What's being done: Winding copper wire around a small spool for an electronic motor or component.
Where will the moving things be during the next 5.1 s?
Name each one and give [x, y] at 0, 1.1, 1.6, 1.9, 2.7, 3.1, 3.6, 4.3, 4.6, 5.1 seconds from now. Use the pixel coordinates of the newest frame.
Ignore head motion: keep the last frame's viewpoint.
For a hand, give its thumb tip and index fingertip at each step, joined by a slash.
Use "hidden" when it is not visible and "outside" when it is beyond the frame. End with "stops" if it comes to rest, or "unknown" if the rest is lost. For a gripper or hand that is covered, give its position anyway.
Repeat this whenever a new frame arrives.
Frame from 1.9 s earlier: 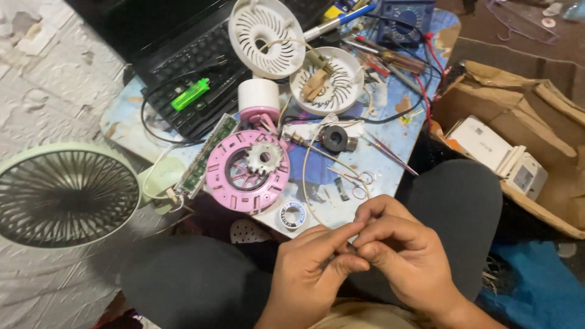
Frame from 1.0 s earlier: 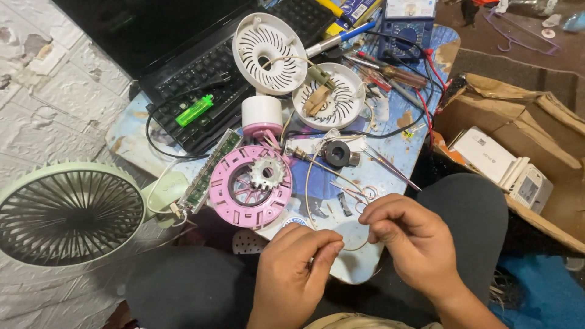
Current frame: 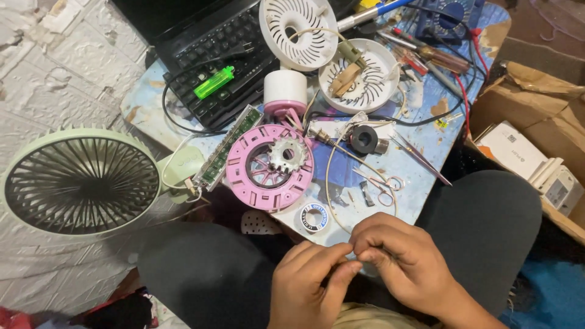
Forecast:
left hand: [356, 262]/[354, 252] [296, 235]/[296, 233] [342, 239]/[339, 235] [343, 234]/[341, 238] [345, 235]/[343, 238] [344, 235]/[343, 239] [335, 237]/[340, 242] [333, 238]/[337, 243] [342, 233]/[340, 222] [346, 232]/[346, 231]
right hand: [368, 249]/[359, 255] [350, 212]/[348, 210] [353, 234]/[353, 232] [358, 231]/[355, 237] [353, 229]/[347, 220] [356, 228]/[352, 210] [357, 235]/[354, 214] [345, 235]/[342, 235] [350, 232]/[346, 234] [359, 233]/[351, 229]

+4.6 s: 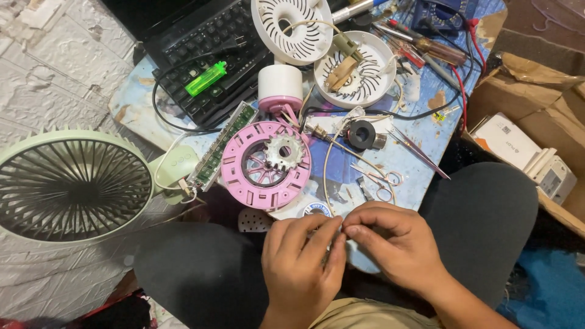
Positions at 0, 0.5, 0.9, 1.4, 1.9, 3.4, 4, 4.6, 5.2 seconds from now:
left hand: [340, 230]/[338, 219] [344, 228]/[344, 227] [337, 227]/[343, 228] [341, 229]/[346, 234] [337, 229]/[342, 233] [365, 252]/[339, 238] [348, 228]/[347, 223] [335, 229]/[338, 234] [339, 219]/[342, 222]
right hand: [348, 227]/[344, 230] [357, 228]/[349, 225] [350, 232]/[346, 222] [362, 224]/[364, 231] [350, 227]/[349, 223] [361, 228]/[355, 227] [359, 227]/[355, 227] [389, 205]/[385, 201] [417, 155]/[419, 146]

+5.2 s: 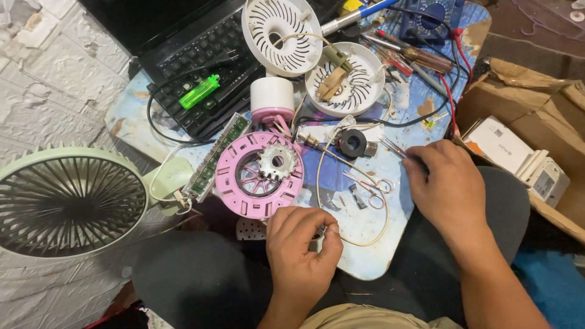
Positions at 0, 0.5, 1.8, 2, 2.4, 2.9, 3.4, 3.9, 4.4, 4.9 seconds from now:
metal tweezers: [405, 156] [380, 191] [353, 211] [353, 211] [354, 212] [350, 217] stops
left hand: [331, 227]/[334, 230] [321, 218]/[325, 218] [320, 221]/[326, 220] [320, 220]/[326, 220] [321, 220]/[325, 219] [322, 220]/[327, 221] [324, 221]/[329, 222] stops
right hand: [408, 162]/[410, 152] [380, 202]/[372, 187] [354, 216]/[350, 207] [354, 216]/[350, 208] [355, 217]/[351, 207] [358, 225]/[349, 210] [364, 224]/[352, 206] [368, 229]/[351, 213] [360, 227]/[350, 210] [372, 233]/[351, 215]

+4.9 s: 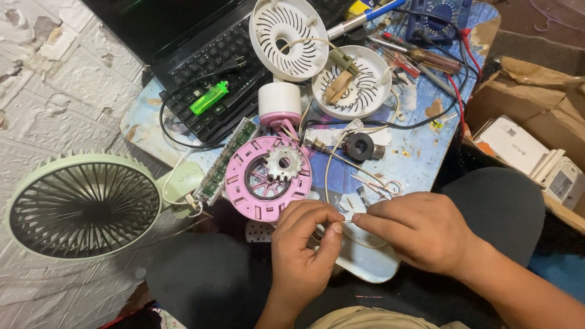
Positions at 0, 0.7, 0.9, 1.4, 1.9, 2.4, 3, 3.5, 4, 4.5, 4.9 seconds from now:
metal tweezers: [360, 220] [363, 222] [363, 222] [368, 222] [411, 159] [426, 164] stops
left hand: [335, 223]/[340, 225] [337, 225]/[343, 226] [339, 226]/[343, 226] [339, 222]/[342, 223] [333, 226]/[336, 228] [337, 220]/[339, 212] [328, 216]/[333, 205] [322, 213]/[328, 209] [279, 238]/[272, 209] [340, 253]/[310, 218] [334, 249]/[323, 224]
right hand: [380, 235]/[358, 217] [369, 230]/[360, 215] [371, 232]/[361, 214] [377, 230]/[366, 211] [410, 164]/[408, 156] [363, 224]/[351, 187] [343, 230]/[341, 186] [342, 223]/[340, 186] [346, 217]/[345, 183] [352, 217]/[349, 184] [365, 216]/[359, 186]

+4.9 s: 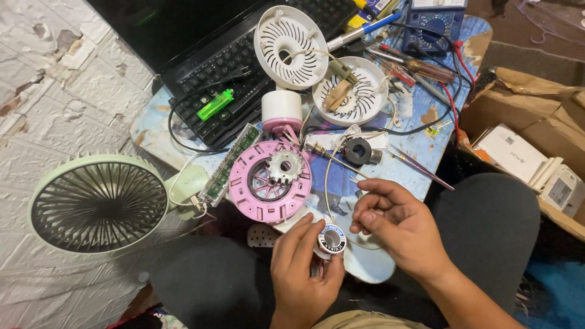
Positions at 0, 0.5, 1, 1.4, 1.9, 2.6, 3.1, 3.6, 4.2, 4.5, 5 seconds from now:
small spool of copper wire: [332, 239] [329, 238] [340, 232] [332, 228] [307, 222] [310, 223] [306, 226] [309, 233] [333, 238] [341, 236] [323, 224]
left hand: [334, 248]/[323, 224] [334, 247]/[318, 214] [341, 239]/[338, 217] [332, 229]/[330, 204] [311, 220]/[299, 198] [323, 227]/[307, 217] [326, 224]/[314, 202] [333, 230]/[336, 214] [341, 249]/[342, 219] [358, 261]/[343, 225] [344, 250]/[322, 214]
right hand: [364, 217]/[358, 188] [394, 211]/[376, 196] [370, 256]/[347, 200] [372, 246]/[353, 222] [406, 245]/[381, 206] [356, 245]/[346, 228] [430, 240]/[411, 224] [466, 197]/[452, 180] [508, 173]/[500, 159] [551, 188]/[544, 174] [553, 279]/[531, 278]

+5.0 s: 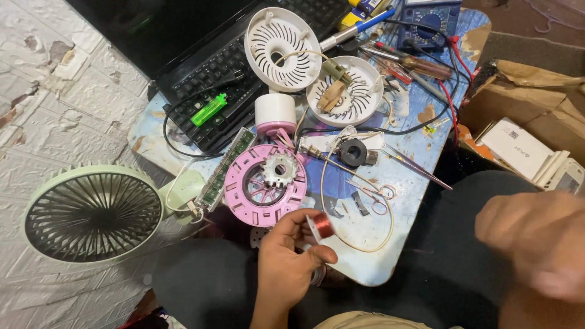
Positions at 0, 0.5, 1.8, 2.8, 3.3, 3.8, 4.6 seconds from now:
small spool of copper wire: [321, 226] [300, 216] [335, 223] [335, 175] [327, 173] [337, 188] [322, 225]
left hand: [341, 252]/[319, 216] [327, 240]/[296, 204] [343, 246]/[333, 199] [345, 197]/[328, 154] [338, 197]/[321, 154] [351, 210]/[331, 170] [338, 227]/[313, 206]
right hand: [550, 283]/[528, 282] [431, 223]/[414, 188] [371, 239]/[356, 226] [365, 218]/[350, 210] [382, 203]/[365, 198] [367, 188]/[357, 185] [376, 218]/[366, 220]

